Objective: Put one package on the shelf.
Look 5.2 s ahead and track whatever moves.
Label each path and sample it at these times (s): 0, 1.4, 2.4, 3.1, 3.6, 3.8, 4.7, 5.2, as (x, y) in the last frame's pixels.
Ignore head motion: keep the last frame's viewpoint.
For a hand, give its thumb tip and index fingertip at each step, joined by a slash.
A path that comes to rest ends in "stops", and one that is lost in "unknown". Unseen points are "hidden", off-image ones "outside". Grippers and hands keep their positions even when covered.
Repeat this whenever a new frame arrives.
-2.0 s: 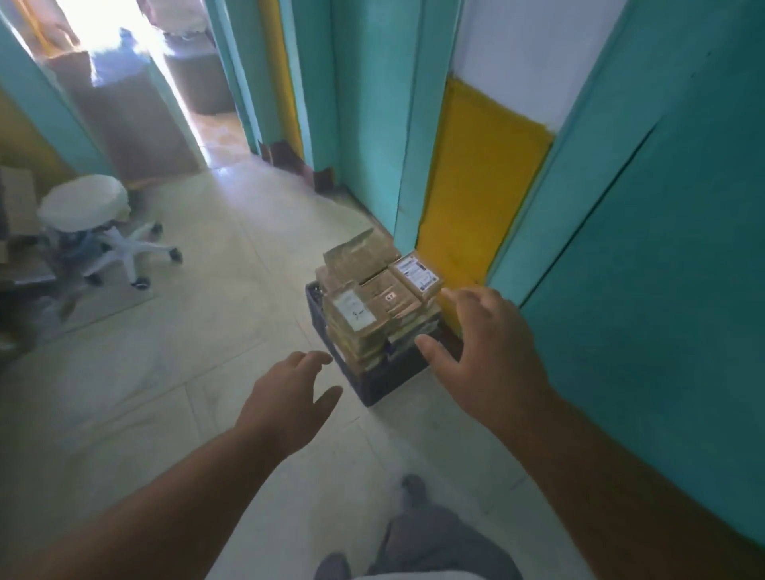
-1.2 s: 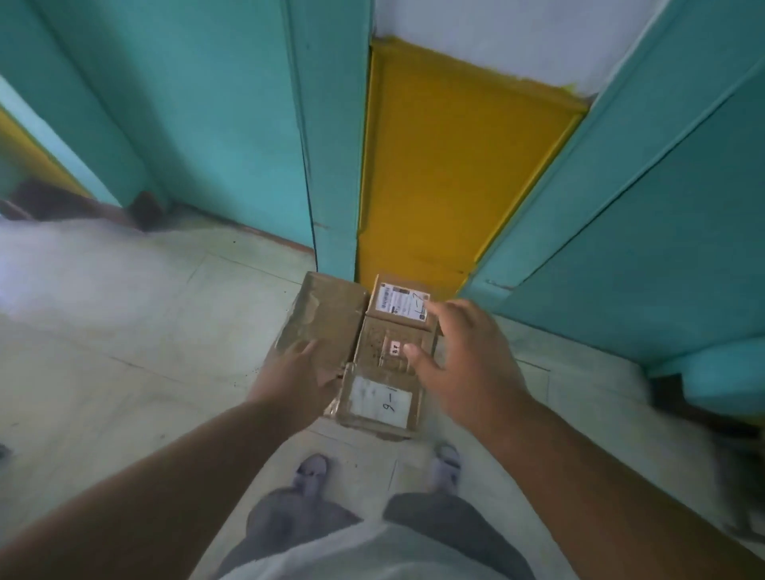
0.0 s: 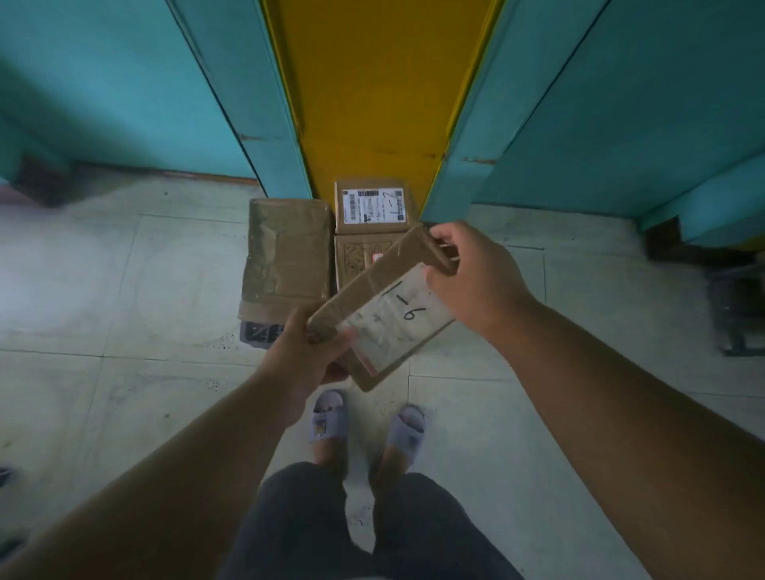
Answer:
small taped cardboard box labeled 1-6: (382, 309) outside hidden hidden hidden hidden hidden hidden
left hand: (357, 335)/(343, 312) outside unknown

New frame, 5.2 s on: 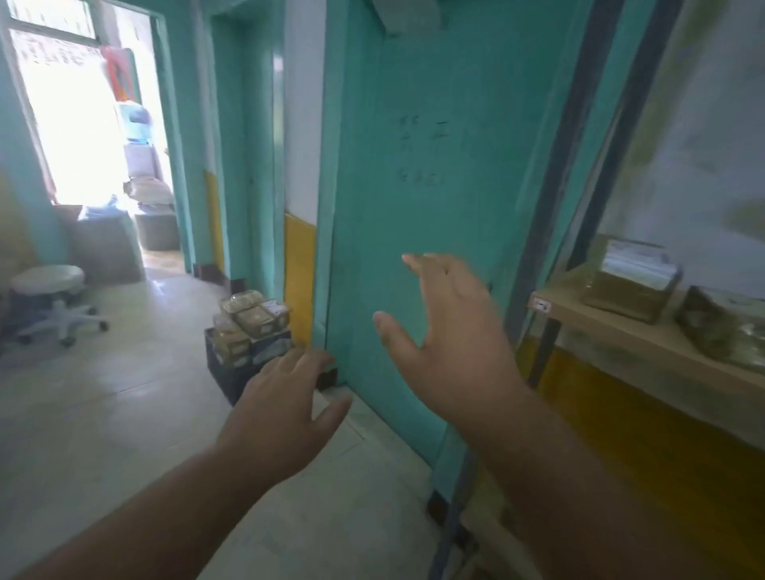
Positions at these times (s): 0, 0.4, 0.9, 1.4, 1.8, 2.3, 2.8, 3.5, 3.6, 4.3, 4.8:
printed cardboard box with blue-cornered 1-7 label: (255, 321) (255, 321) (255, 321) (255, 321) (255, 321) (255, 321) (256, 319) (234, 258) (229, 253) (216, 263) (237, 277)
left hand: (353, 392)/(337, 356) (243, 329)/(233, 311) (193, 279)/(188, 272) (213, 252)/(215, 246) (218, 248)/(223, 246) (230, 283)/(235, 285) (243, 309)/(244, 310) (230, 246)/(230, 251) (228, 238)/(227, 244) (227, 254)/(242, 251) (247, 266)/(261, 263)
right hand: (381, 312)/(408, 256) (263, 275)/(280, 247) (207, 238)/(219, 226) (226, 226)/(239, 220) (230, 221)/(244, 223) (242, 270)/(256, 271) (256, 316)/(270, 317) (229, 252)/(247, 253) (228, 245)/(242, 248) (202, 249)/(220, 260) (211, 280)/(228, 286)

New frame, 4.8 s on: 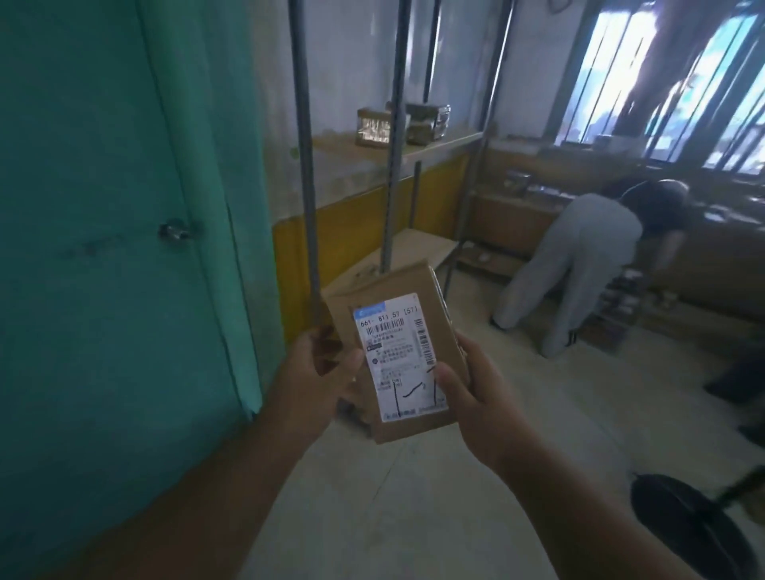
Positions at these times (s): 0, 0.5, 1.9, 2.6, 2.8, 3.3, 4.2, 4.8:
printed cardboard box with blue-cornered 1-7 label: (394, 353) (520, 289) (402, 251) stops
left hand: (360, 347)/(345, 330) (499, 275)/(490, 269) (426, 253)/(410, 256) (436, 255)/(423, 257) (444, 277)/(427, 282) (454, 384)/(436, 408) outside outside
right hand: (433, 366)/(439, 334) (544, 286)/(548, 278) (412, 242)/(411, 248) (431, 238)/(419, 235) (442, 249)/(423, 251) (433, 333)/(401, 330) outside outside

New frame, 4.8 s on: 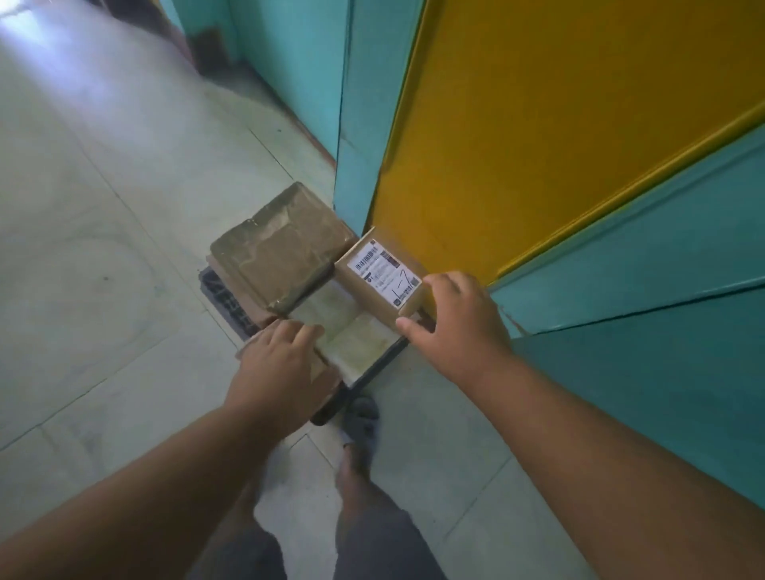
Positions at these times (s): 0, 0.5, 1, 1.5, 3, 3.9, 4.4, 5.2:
cardboard box with black-and-white 1-7 label: (385, 275) (372, 276) (360, 278) outside hidden hidden hidden hidden
left hand: (340, 364)/(323, 324) (362, 321)/(355, 301) (335, 301)/(332, 292) outside/(548, 416) unknown
right hand: (398, 317)/(426, 280) (374, 301)/(407, 259) (377, 300)/(404, 284) outside unknown

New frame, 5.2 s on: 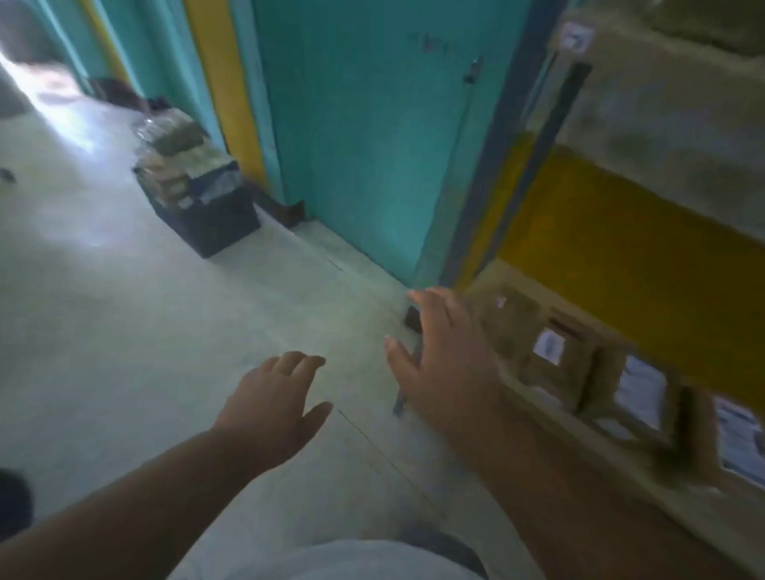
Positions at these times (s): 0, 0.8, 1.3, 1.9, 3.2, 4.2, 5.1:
large tape-wrapped cardboard box marked 1-6: (170, 130) (170, 130) (170, 130) (170, 130) (139, 89) outside outside
left hand: (335, 400)/(326, 354) (59, 165)/(41, 155) (80, 69)/(78, 62) (84, 57)/(92, 54) (109, 94)/(112, 102) outside outside
right hand: (391, 336)/(412, 298) (70, 96)/(81, 69) (86, 14)/outside (94, 20)/(114, 14) (143, 62)/(159, 77) outside outside

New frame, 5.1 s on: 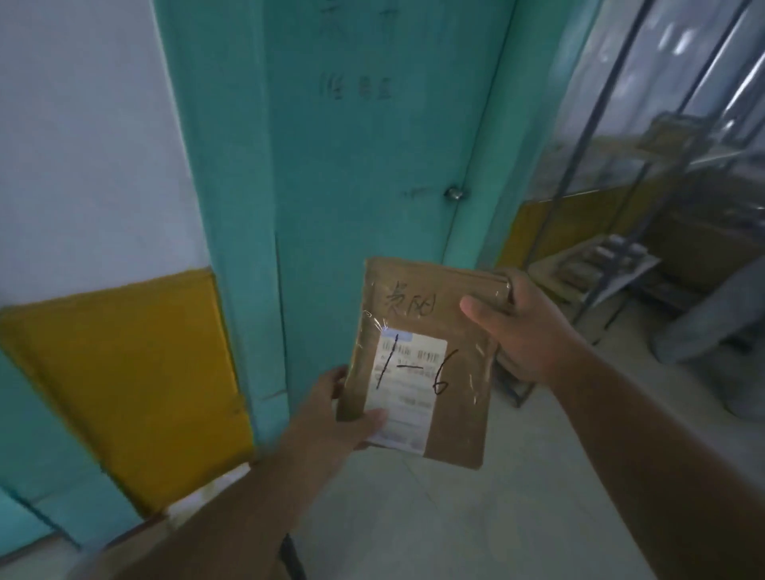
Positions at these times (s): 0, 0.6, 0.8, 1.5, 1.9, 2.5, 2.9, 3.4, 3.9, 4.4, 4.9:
large tape-wrapped cardboard box marked 1-6: (424, 361) (655, 298) (716, 272) outside outside outside outside (732, 122) (750, 124) hidden hidden
left hand: (383, 414)/(362, 375) (624, 314)/(630, 299) (686, 279)/(689, 251) outside outside outside outside (744, 119)/(730, 107) (759, 120)/(754, 109) outside outside/(764, 290)
right hand: (458, 298)/(473, 285) (695, 277)/(729, 247) (763, 251)/outside outside outside outside outside (722, 105)/(707, 96) (763, 105)/(753, 91) outside outside

